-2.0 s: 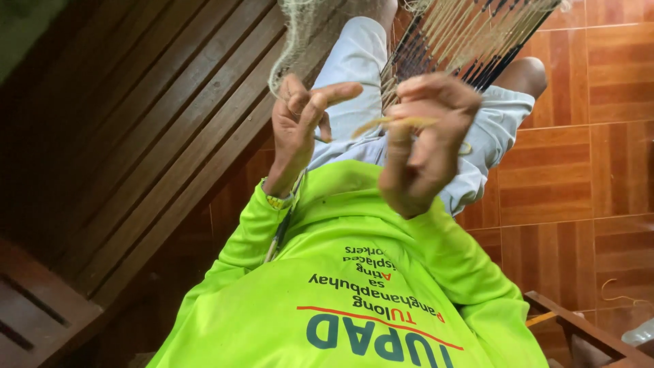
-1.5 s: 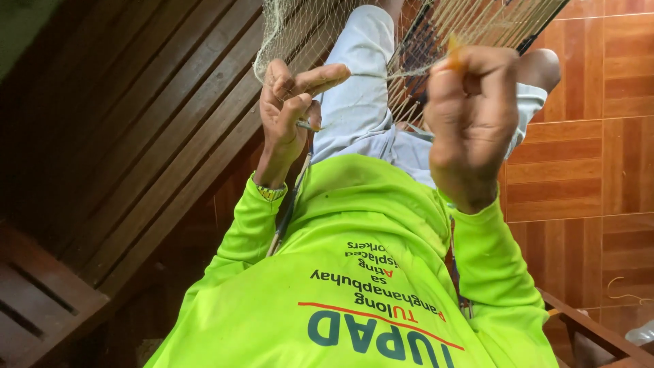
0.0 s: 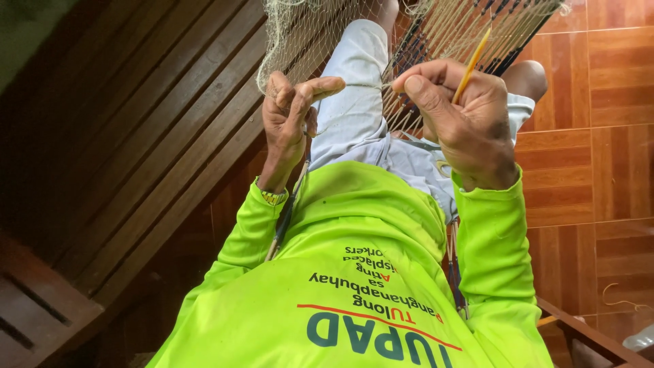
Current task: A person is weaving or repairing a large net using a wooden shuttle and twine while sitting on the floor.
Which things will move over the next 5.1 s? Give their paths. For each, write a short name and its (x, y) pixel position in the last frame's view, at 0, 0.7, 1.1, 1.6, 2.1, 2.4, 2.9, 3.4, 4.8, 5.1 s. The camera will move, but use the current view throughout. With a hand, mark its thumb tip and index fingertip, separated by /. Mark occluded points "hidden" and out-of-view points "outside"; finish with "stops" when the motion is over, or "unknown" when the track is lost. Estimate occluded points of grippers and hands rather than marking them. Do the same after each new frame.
yellow wooden netting shuttle: (465, 80) (454, 98) (450, 128) (418, 163) (401, 136) (395, 100) (398, 112) stops
white mesh fishing net: (307, 29) (311, 26) (308, 22) (309, 17) (307, 22) (310, 21) (311, 22) (316, 10) (307, 13) (302, 18)
left hand: (303, 89)/(289, 102) (304, 89)/(290, 100) (295, 90)/(285, 102) (299, 92)/(287, 96) (305, 96)/(285, 96) (295, 87)/(291, 95) (299, 83)/(296, 93) (298, 80)/(297, 88) (310, 83)/(284, 87) (314, 85)/(286, 88)
right hand: (409, 76)/(399, 86) (404, 94)/(394, 100) (399, 119)/(390, 121) (369, 153)/(358, 150) (368, 125)/(360, 128) (375, 95)/(351, 89) (363, 97)/(363, 97) stops

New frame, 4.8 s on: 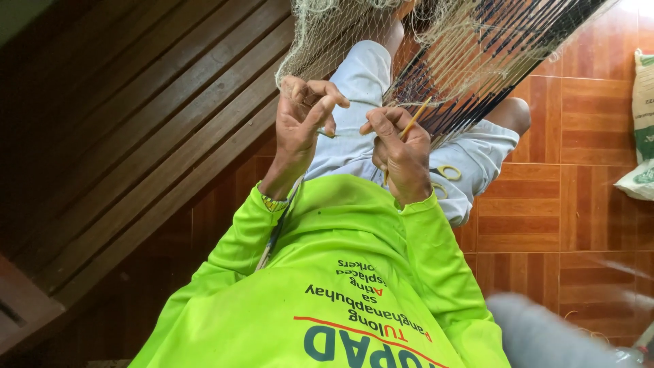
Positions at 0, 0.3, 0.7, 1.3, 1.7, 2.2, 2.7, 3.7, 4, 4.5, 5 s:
yellow wooden netting shuttle: (407, 129) (404, 129) (404, 129) (401, 129) (398, 129) (428, 122) (381, 181) (373, 141) (363, 145) (376, 142) (372, 136)
white mesh fishing net: (332, 31) (327, 35) (325, 38) (327, 44) (322, 47) (311, 48) (310, 46) (333, 32) stops
left hand: (327, 97)/(300, 98) (331, 99)/(302, 99) (318, 106)/(300, 99) (315, 115)/(305, 103) (307, 111)/(303, 108) (319, 117)/(294, 101) (316, 112)/(291, 101) (326, 125)/(301, 105) (328, 124)/(308, 107) (324, 124)/(305, 106) (327, 125)/(310, 108)
right hand: (375, 113)/(371, 114) (374, 112)/(370, 113) (373, 111)/(370, 111) (372, 110)/(370, 118) (368, 112)/(367, 118) (420, 128)/(410, 115) (386, 157)/(372, 167) (377, 145)/(362, 125) (365, 149)/(351, 133) (382, 147)/(374, 137) (381, 139)/(369, 131)

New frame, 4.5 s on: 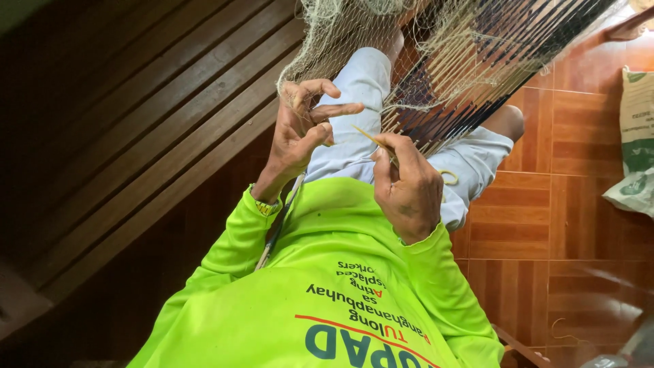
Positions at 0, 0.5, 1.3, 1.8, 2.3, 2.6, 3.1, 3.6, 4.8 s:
yellow wooden netting shuttle: (378, 143) (375, 138) (383, 134) (379, 133) (372, 138) (376, 137) (373, 135) (367, 135) (146, 258)
white mesh fishing net: (337, 33) (342, 35) (345, 40) (346, 39) (348, 41) (342, 43) (346, 41) (363, 31) (352, 36)
left hand: (328, 124)/(309, 106) (331, 125)/(314, 108) (329, 121)/(309, 105) (332, 124)/(310, 107) (332, 124)/(315, 109) (327, 120)/(307, 107) (331, 121)/(310, 108) (340, 124)/(328, 109) (334, 108)/(319, 107)
right hand: (384, 148)/(377, 139) (384, 140)/(372, 132) (394, 135)/(382, 129) (391, 131)/(380, 127) (376, 140)/(373, 131) (385, 138)/(379, 134) (382, 135)/(377, 129) (352, 132)/(352, 125) (182, 265)/(147, 248)

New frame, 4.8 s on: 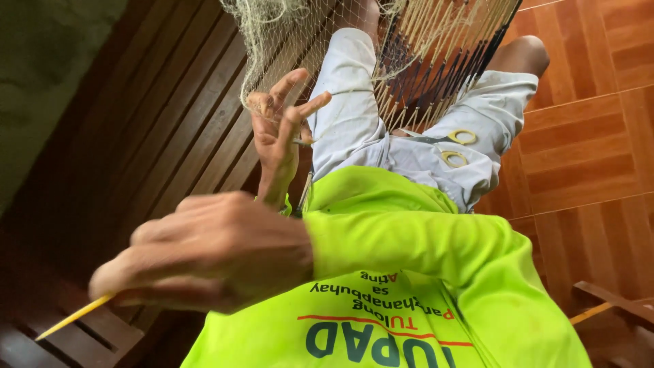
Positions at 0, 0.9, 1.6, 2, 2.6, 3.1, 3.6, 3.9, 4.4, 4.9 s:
yellow wooden netting shuttle: (97, 304) (335, 124) (335, 116) (338, 117) (340, 116) (338, 118) (327, 124) (307, 147) (325, 192) (373, 152)
white mesh fishing net: (286, 33) (274, 43) (275, 39) (274, 43) (276, 44) (276, 46) (276, 45) (278, 50) (276, 46) (274, 38)
left hand: (296, 108)/(278, 112) (277, 103)/(270, 111) (283, 104)/(268, 113) (284, 104)/(269, 113) (292, 107)/(270, 114) (292, 107)/(271, 113) (294, 108)/(272, 114) (298, 108)/(275, 112) (288, 111)/(272, 110) (290, 113)/(267, 109)
right hand: (130, 302)/(101, 294) (351, 130)/(340, 123) (344, 119)/(335, 116) (350, 119)/(337, 115) (351, 118)/(340, 114) (346, 119)/(335, 116) (333, 124)/(324, 119) (307, 145)/(298, 136) (326, 205)/(312, 204) (372, 132)/(362, 132)

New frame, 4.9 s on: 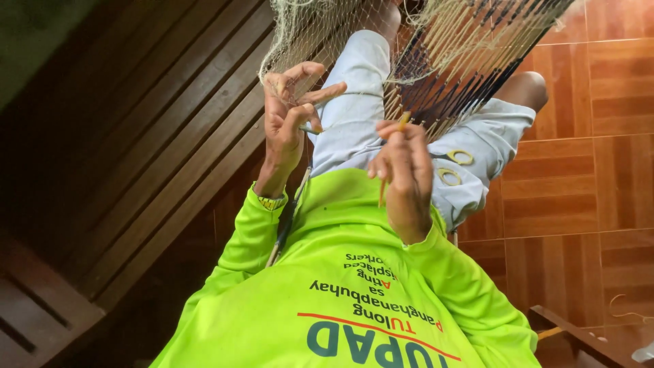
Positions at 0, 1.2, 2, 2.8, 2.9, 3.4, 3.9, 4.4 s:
yellow wooden netting shuttle: (391, 158) (288, 202) (271, 213) (375, 117) (365, 110) (347, 117) (350, 109) (334, 108)
white mesh fishing net: (310, 28) (321, 17) (319, 22) (313, 21) (313, 19) (312, 28) (308, 34) (309, 34)
small gray metal blade: (309, 129) hidden hidden hidden hidden (305, 140) stops
left hand: (310, 106)/(289, 98) (326, 118)/(297, 104) (336, 109)/(302, 101) (312, 119)/(298, 96) (311, 115)/(297, 98) (305, 107)/(289, 105) (293, 101)/(284, 104) (295, 109)/(290, 104)
right hand: (394, 139)/(383, 138) (288, 203)/(283, 204) (275, 214)/(269, 210) (390, 119)/(373, 102) (394, 121)/(360, 94) (363, 118)/(350, 110) (374, 120)/(354, 106) (366, 118)/(342, 103)

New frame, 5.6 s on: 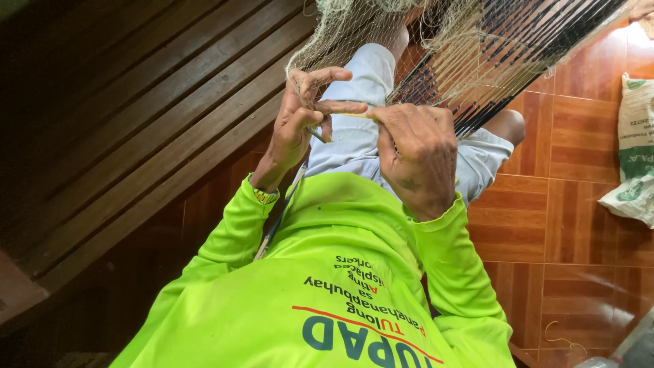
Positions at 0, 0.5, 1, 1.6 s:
yellow wooden netting shuttle: (362, 116) (353, 120) (327, 125) (486, 77)
left hand: (320, 115)/(311, 96) (324, 115)/(318, 96) (338, 115)/(329, 105) (327, 106)/(315, 100)
right hand: (384, 124)/(369, 113) (374, 123)/(361, 110) (333, 129)/(329, 120) (514, 70)/(502, 65)

